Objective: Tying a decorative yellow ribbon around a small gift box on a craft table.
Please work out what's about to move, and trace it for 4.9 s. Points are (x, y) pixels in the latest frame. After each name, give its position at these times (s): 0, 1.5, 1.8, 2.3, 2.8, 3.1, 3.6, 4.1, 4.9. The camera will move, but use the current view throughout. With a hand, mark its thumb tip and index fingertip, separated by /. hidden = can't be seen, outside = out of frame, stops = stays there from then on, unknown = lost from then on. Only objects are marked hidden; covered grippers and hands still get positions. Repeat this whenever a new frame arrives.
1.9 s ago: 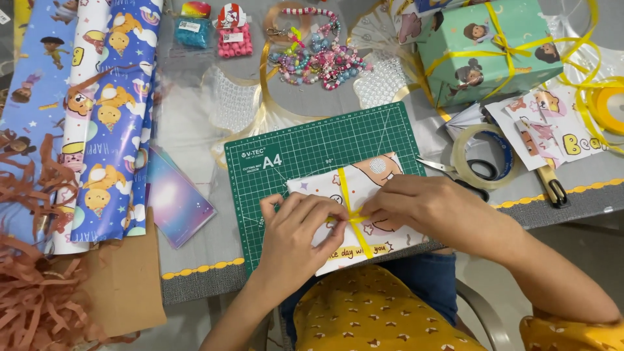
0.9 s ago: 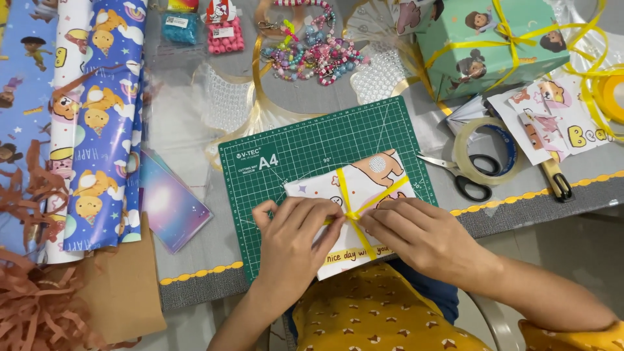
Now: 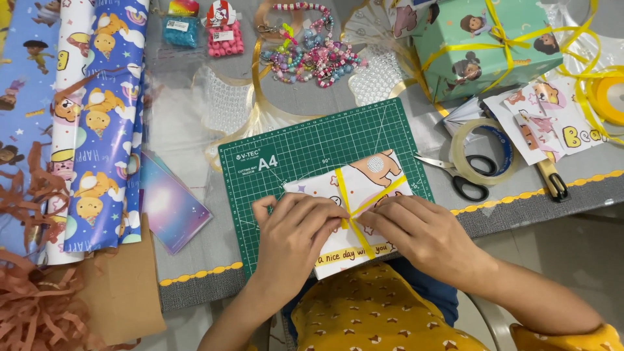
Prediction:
left hand: (341, 216)/(343, 214) (332, 207)/(343, 221) (334, 212)/(343, 222) (331, 212)/(343, 221) (338, 214)/(343, 226) (340, 215)/(344, 224) (343, 216)/(344, 221) (343, 219)/(344, 222) (346, 221)/(342, 221)
right hand: (377, 222)/(363, 213) (397, 213)/(393, 201) (385, 220)/(370, 213) (388, 219)/(372, 210) (359, 212)/(361, 207) (357, 214)/(350, 206) (352, 212)/(366, 209) (355, 219)/(358, 205) (354, 213)/(368, 208)

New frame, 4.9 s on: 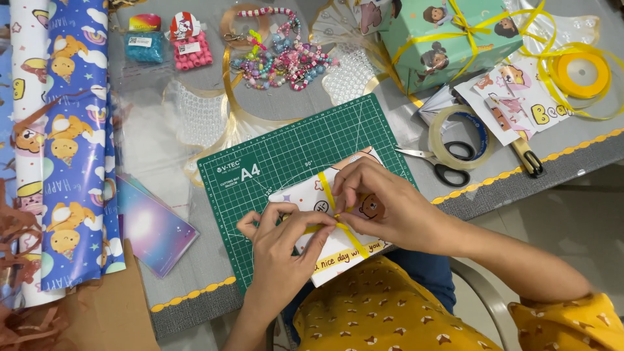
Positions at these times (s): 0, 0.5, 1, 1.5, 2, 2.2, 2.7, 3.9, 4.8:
left hand: (333, 224)/(329, 224) (334, 223)/(310, 217) (336, 221)/(307, 215) (335, 220)/(331, 214) (331, 218)/(331, 220) (330, 217)/(330, 222) (334, 222)/(320, 216) (333, 224)/(307, 217) (331, 222)/(335, 213)
right hand: (340, 215)/(352, 208) (344, 218)/(360, 208) (349, 219)/(367, 207) (349, 215)/(369, 206) (349, 217)/(366, 209) (348, 216)/(366, 210) (347, 214)/(371, 209) (350, 217)/(361, 218) (346, 230)/(358, 241)

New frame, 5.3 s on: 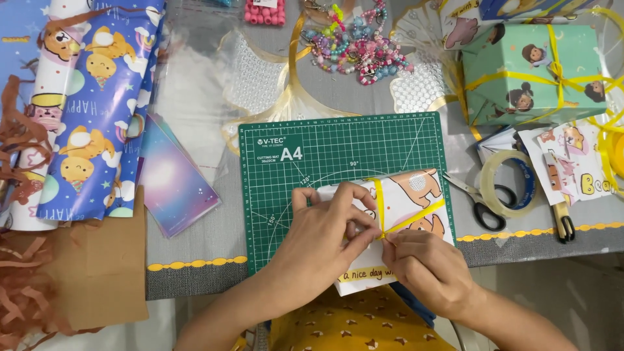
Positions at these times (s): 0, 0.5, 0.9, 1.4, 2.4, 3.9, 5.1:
left hand: (381, 232)/(370, 214) (384, 233)/(366, 205) (385, 235)/(369, 200) (381, 227)/(363, 205) (371, 227)/(360, 218) (345, 241)/(350, 244) (336, 221)/(351, 216)
right hand: (386, 248)/(401, 262) (383, 249)/(400, 263) (382, 248)/(400, 262) (385, 246)/(405, 265) (405, 258)/(428, 271) (412, 216)/(414, 202) (413, 228)/(410, 209)

